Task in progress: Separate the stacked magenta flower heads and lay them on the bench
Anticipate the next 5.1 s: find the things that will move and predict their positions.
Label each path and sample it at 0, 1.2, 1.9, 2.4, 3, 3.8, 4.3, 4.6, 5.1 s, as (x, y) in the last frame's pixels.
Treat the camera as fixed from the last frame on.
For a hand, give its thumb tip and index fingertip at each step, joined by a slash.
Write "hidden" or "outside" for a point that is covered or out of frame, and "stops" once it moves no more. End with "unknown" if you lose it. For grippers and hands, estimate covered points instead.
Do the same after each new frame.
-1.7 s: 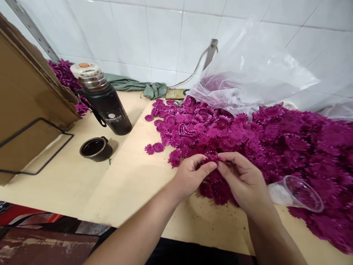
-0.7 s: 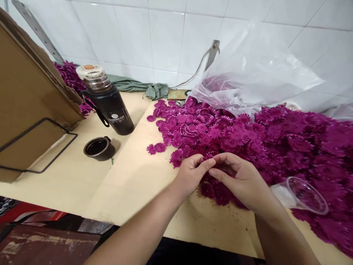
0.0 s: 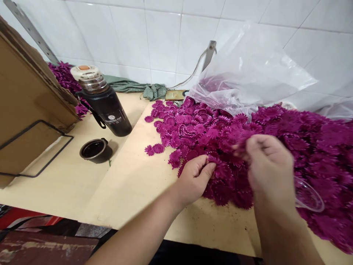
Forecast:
stack of magenta flower heads: (214, 163) (208, 162) (216, 166) (211, 163) (212, 161) (203, 156) (210, 160) (212, 161) (225, 170)
left hand: (219, 164)/(213, 175) (219, 161)/(200, 171) (219, 165)/(213, 170) (217, 158)/(202, 171) (218, 168)/(210, 170) (198, 154)/(199, 164) (208, 164)/(211, 163) (211, 165)/(207, 161) (229, 178)/(225, 168)
right hand: (249, 136)/(251, 140) (212, 168)/(210, 166) (269, 134)/(279, 136) (212, 172)/(211, 169) (214, 168)/(214, 167) (264, 141)/(262, 148) (260, 150)/(240, 159) (247, 164)/(242, 166) (229, 161)/(235, 179)

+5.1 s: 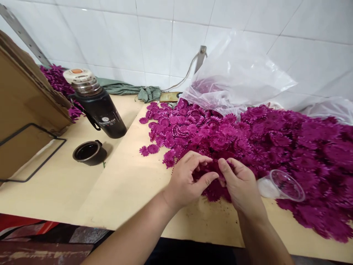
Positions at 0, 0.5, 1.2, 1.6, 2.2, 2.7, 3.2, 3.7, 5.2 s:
stack of magenta flower heads: (214, 166) (211, 164) (215, 165) (206, 161) (196, 154) (200, 157) (199, 159) (203, 163) (201, 160)
left hand: (217, 173)/(214, 164) (204, 163)/(207, 163) (216, 174)/(217, 166) (205, 161)/(201, 164) (191, 147)/(195, 151) (205, 158)/(204, 157) (206, 156)/(197, 168) (211, 158)/(194, 171) (204, 162)/(207, 163)
right hand: (217, 157)/(224, 175) (207, 167)/(206, 164) (212, 161)/(219, 176) (204, 165)/(209, 177) unknown

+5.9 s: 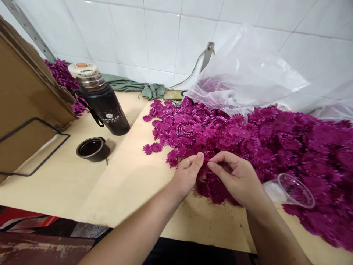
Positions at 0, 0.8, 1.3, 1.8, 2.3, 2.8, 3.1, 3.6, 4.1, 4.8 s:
stack of magenta flower heads: (205, 160) (212, 158) (217, 169) (221, 163) (223, 184) hidden hidden hidden hidden hidden
left hand: (210, 153)/(201, 171) (216, 162)/(213, 168) (217, 168)/(217, 175) (219, 168)/(219, 167) (186, 144)/(185, 151) (204, 162)/(211, 160) (157, 136)/(158, 136) (163, 139)/(160, 137) (163, 139)/(159, 136) (182, 139)/(180, 142)
right hand: (209, 161)/(210, 167) (268, 131)/(268, 124) (225, 159)/(222, 162) (215, 162)/(224, 177) (217, 180)/(221, 190) (248, 137)/(244, 131) (183, 145)/(178, 145) (186, 139)/(181, 140) (174, 143)/(173, 142) (193, 141)/(179, 143)

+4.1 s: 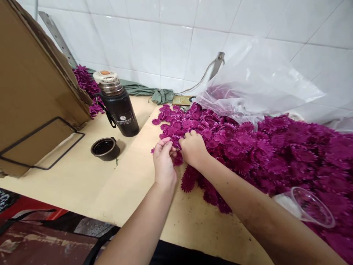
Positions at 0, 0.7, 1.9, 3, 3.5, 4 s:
thick stack of magenta flower heads: hidden (189, 143) (220, 166) outside outside outside
left hand: (172, 143)/(169, 140) (191, 144)/(189, 146) (231, 161)/(219, 158) (324, 210)/(341, 221) (299, 216)/(291, 212) (345, 223)/(332, 223)
right hand: (181, 147)/(180, 146) (202, 146)/(187, 147) (280, 216)/(289, 218) outside outside outside

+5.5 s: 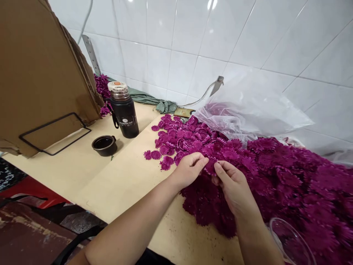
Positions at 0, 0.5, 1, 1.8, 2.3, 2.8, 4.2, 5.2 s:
thick stack of magenta flower heads: (212, 166) (208, 166) (215, 164) (212, 165) (202, 165) (207, 169) (204, 174) (196, 177)
left hand: (208, 160)/(202, 169) (203, 157)/(201, 163) (211, 167)/(213, 157) (211, 169)/(219, 160) (197, 154)/(199, 160) (190, 150)/(190, 146) (181, 144)/(178, 141) (176, 141)/(175, 143)
right hand: (211, 164)/(211, 168) (208, 161)/(206, 162) (217, 161)/(215, 166) (217, 158)/(216, 171) (203, 168)/(200, 165) (206, 168)/(206, 166) (204, 171)/(203, 176) (196, 175)/(191, 172)

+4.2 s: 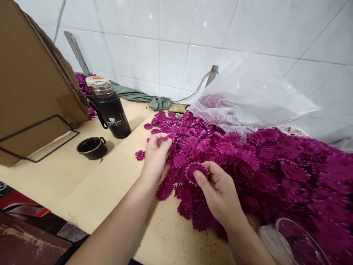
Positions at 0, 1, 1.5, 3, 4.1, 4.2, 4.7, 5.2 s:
thick stack of magenta flower heads: (197, 173) (188, 177) (212, 164) (211, 168) (207, 165) (208, 166) (201, 169) (210, 165)
left hand: (172, 140)/(169, 137) (167, 137)/(166, 140) (184, 151)/(183, 135) (192, 153)/(195, 146) (208, 164)/(209, 158) (211, 167)/(211, 164) (173, 139)/(170, 136) (206, 162)/(209, 158)
right hand: (196, 170)/(197, 176) (188, 175)/(182, 172) (208, 161)/(205, 161) (204, 160)/(208, 175) (207, 157)/(208, 176) (209, 158)/(204, 173) (196, 168)/(194, 168) (203, 162)/(202, 166)

